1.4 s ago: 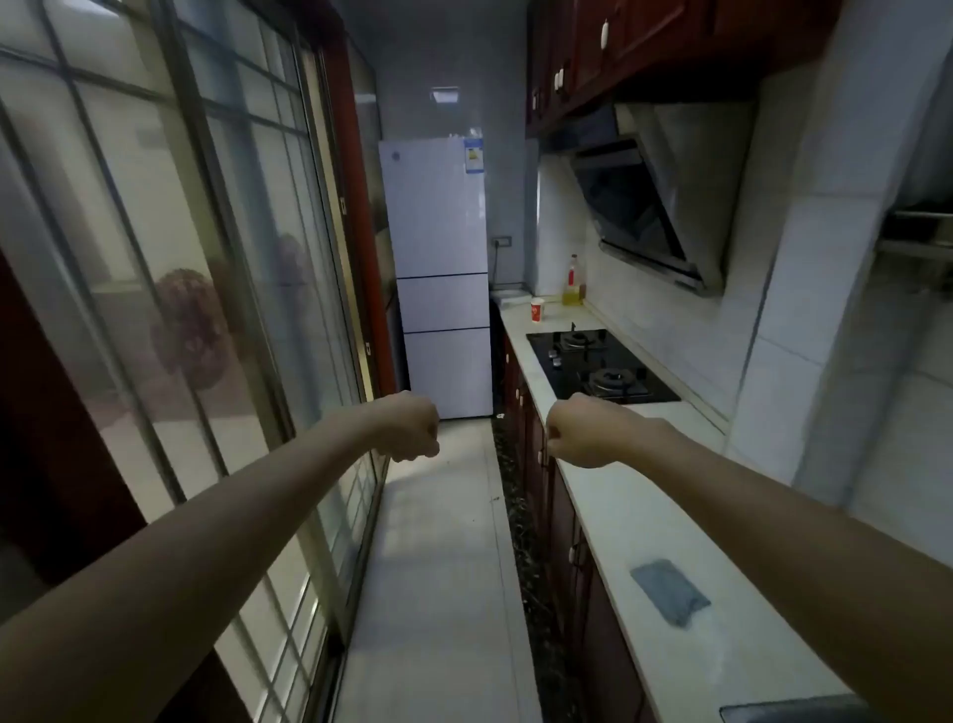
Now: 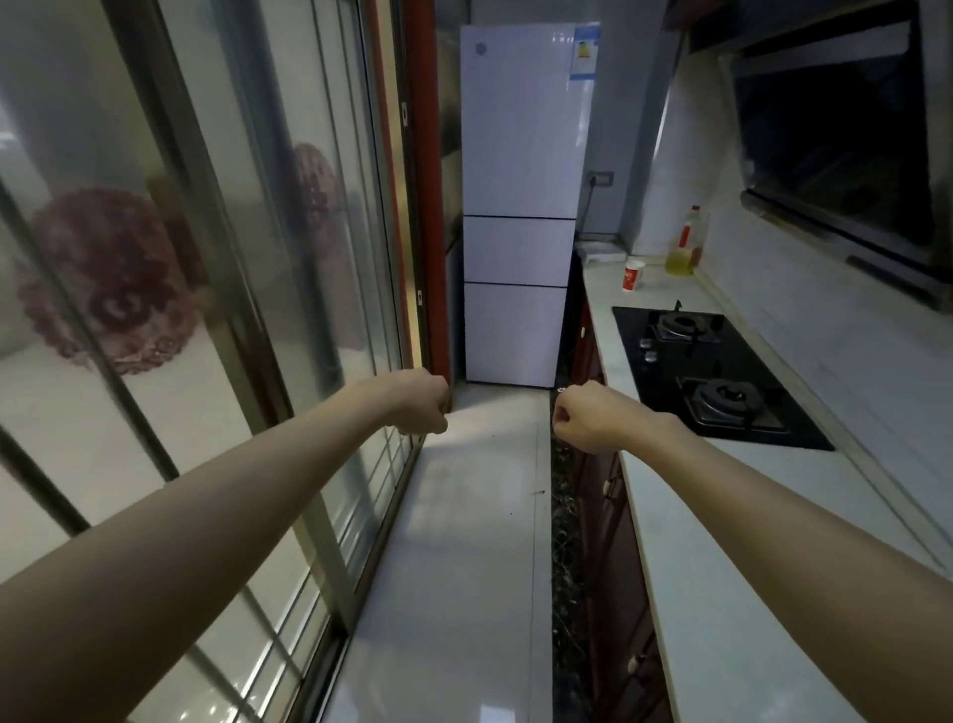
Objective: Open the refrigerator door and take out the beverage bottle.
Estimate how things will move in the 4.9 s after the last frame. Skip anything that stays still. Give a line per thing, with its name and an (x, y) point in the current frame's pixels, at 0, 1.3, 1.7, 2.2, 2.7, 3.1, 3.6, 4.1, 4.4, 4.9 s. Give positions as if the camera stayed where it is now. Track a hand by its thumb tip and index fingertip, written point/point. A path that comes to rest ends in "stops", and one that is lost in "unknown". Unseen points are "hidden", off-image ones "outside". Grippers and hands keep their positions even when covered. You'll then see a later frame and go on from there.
left hand: (443, 420)/(430, 420) (456, 270)/(448, 274) (459, 260)/(451, 264) (452, 233)/(446, 239) (461, 223)/(454, 228) (471, 209)/(465, 214) (467, 206)/(461, 211) (467, 207)/(465, 210) (466, 202)/(463, 205) (470, 191)/(464, 185)
right hand: (562, 422)/(571, 436) (509, 273)/(516, 282) (508, 261)/(513, 268) (493, 233)/(498, 239) (497, 220)/(501, 226) (500, 206)/(504, 212) (490, 204)/(493, 204) (470, 182)/(473, 185) (460, 163)/(461, 164) (465, 169)/(463, 162)

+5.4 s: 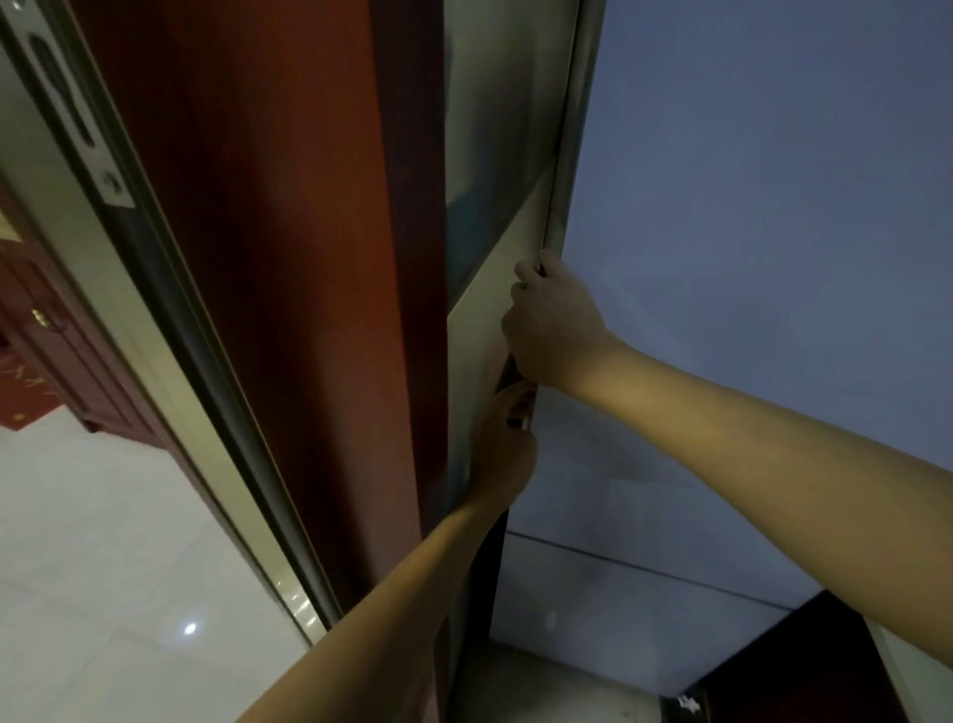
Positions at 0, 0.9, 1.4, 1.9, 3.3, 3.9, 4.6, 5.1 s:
upper refrigerator door: (774, 201) outside outside outside outside stops
left hand: (514, 432)/(532, 386) outside outside outside (814, 420)/(819, 411) (748, 282)/(749, 284) (774, 214)/(734, 197) (789, 208)/(738, 190)
right hand: (513, 331)/(536, 326) (726, 716)/(746, 646) outside outside (912, 451)/(889, 427) (819, 306)/(826, 312) (798, 261)/(807, 260) (800, 276)/(800, 278)

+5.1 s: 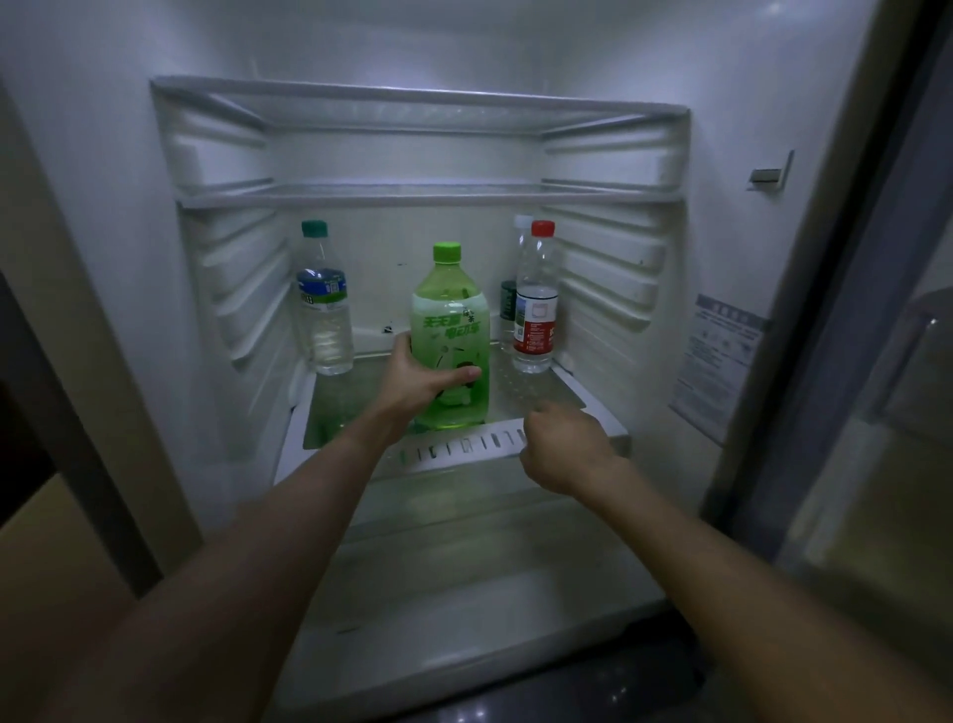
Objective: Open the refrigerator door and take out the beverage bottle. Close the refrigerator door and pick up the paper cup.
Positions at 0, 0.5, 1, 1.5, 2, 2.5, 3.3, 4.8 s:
upper refrigerator door: (893, 410) (893, 410) (893, 410) (893, 410) (893, 410) (893, 410) outside outside
large green beverage bottle: (450, 343) (467, 360) (454, 451) outside hidden hidden hidden hidden
green bottle cap: (447, 252) (482, 254) (465, 323) (533, 617) hidden hidden hidden hidden
left hand: (487, 372)/(435, 340) (501, 387)/(442, 346) (508, 485)/(427, 430) outside/(414, 691) unknown
right hand: (531, 440)/(533, 440) (539, 452)/(539, 441) (556, 522)/(563, 522) outside/(611, 680) outside unknown

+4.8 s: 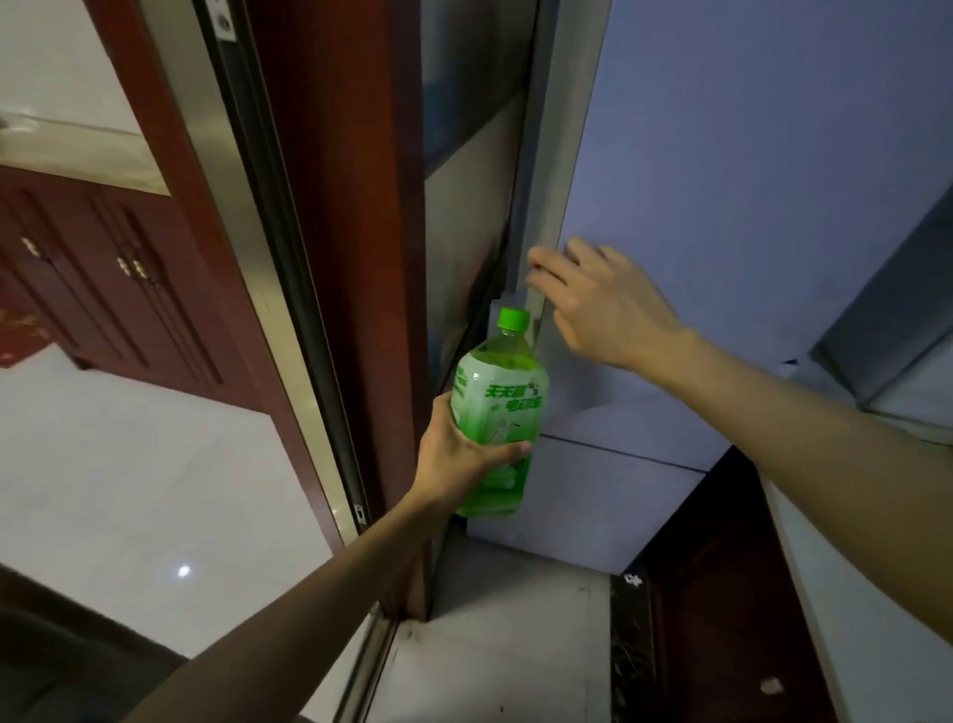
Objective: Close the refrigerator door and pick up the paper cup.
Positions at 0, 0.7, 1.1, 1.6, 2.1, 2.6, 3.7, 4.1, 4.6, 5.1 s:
upper refrigerator door: (737, 157) (691, 155) (731, 161) stops
large green beverage bottle: (496, 417) (538, 351) (561, 318) (600, 302) (752, 369) (901, 440) (917, 456) (950, 467) outside outside
red paper cup: (931, 572) (931, 572) (931, 572) (931, 572) (931, 572) (931, 572) (946, 574) (945, 577) outside outside
green bottle cap: (514, 319) (557, 272) (577, 242) (629, 236) (810, 306) outside outside outside outside outside
left hand: (532, 451)/(471, 398) (574, 373)/(510, 340) (595, 337)/(539, 310) (619, 330)/(584, 295) (765, 400)/(746, 368) (924, 474)/(880, 424) (931, 476)/(897, 449) outside/(930, 460) outside outside
right hand: (567, 300)/(545, 274) (615, 283)/(592, 267) (624, 283)/(606, 262) (662, 303)/(645, 283) (867, 412)/(859, 399) outside (930, 537)/outside (938, 524)/outside outside outside

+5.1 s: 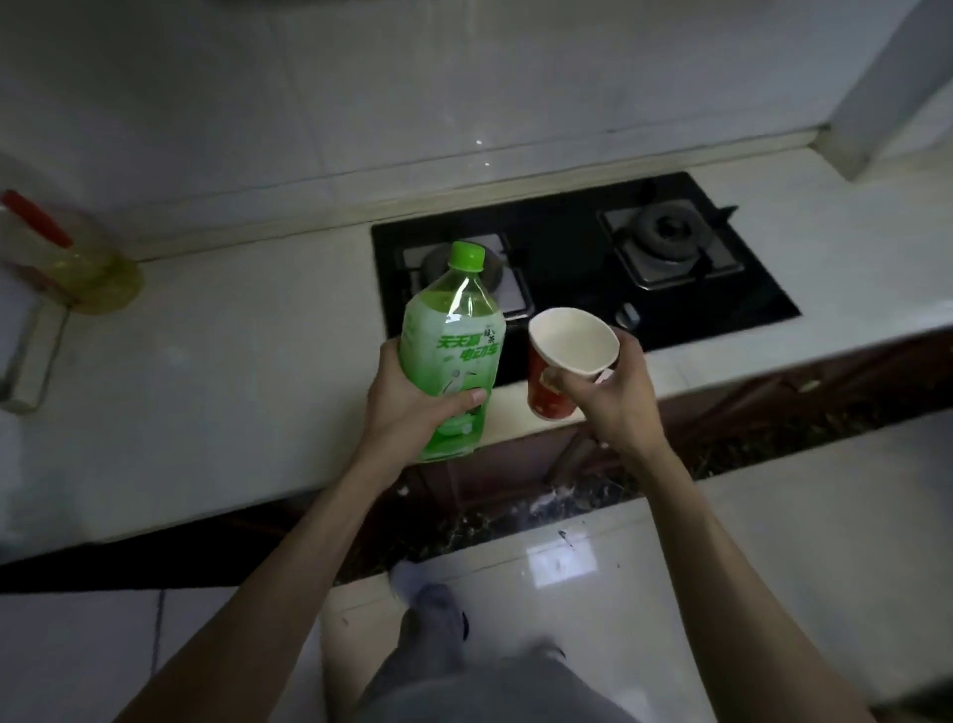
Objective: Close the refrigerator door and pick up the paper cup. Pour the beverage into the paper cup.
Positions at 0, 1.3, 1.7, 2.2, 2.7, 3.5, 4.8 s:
large green beverage bottle: (451, 356) outside outside outside outside (936, 173) outside
red paper cup: (566, 361) outside outside outside outside outside outside
green bottle cap: (466, 256) outside outside outside outside (921, 116) outside
left hand: (487, 398)/(425, 342) outside outside outside outside outside/(909, 180) outside
right hand: (544, 373)/(590, 327) outside outside outside outside outside outside

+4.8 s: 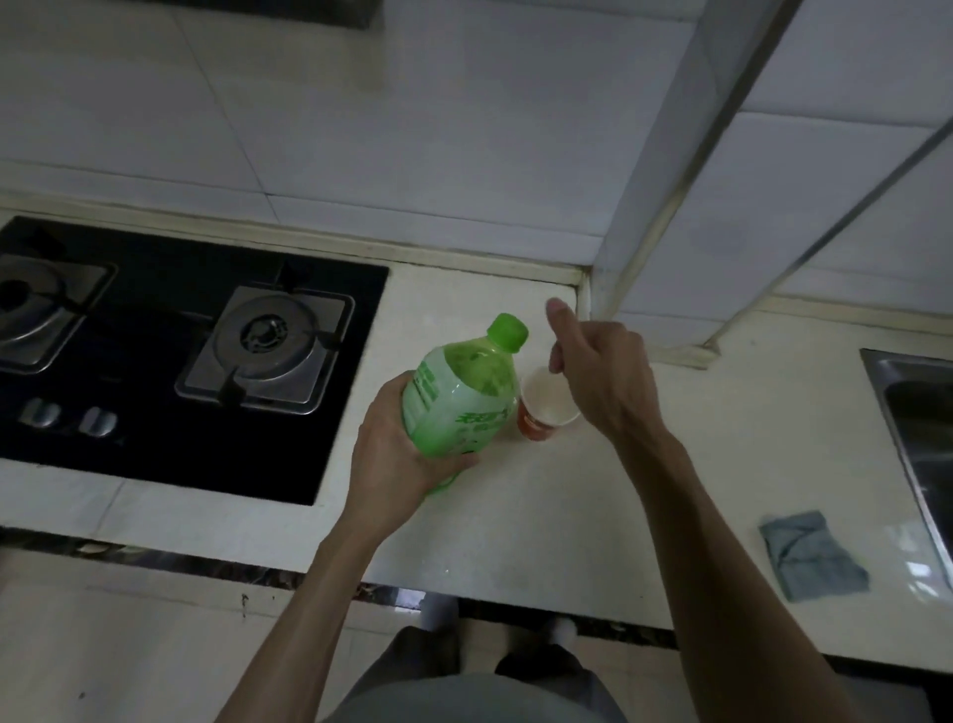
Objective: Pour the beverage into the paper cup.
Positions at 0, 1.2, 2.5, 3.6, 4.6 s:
large green beverage bottle: (456, 401) (482, 420) (491, 421) (487, 431) (467, 423)
green bottle cap: (508, 332) (591, 347) (580, 366) (578, 383) (624, 419)
left hand: (484, 465)/(428, 376) (478, 485)/(482, 378) (487, 482)/(490, 376) (479, 495)/(488, 387) (469, 470)/(469, 387)
right hand: (557, 297)/(555, 371) (545, 327)/(581, 376) (588, 381)/(563, 340) (575, 391)/(568, 361) (614, 421)/(616, 403)

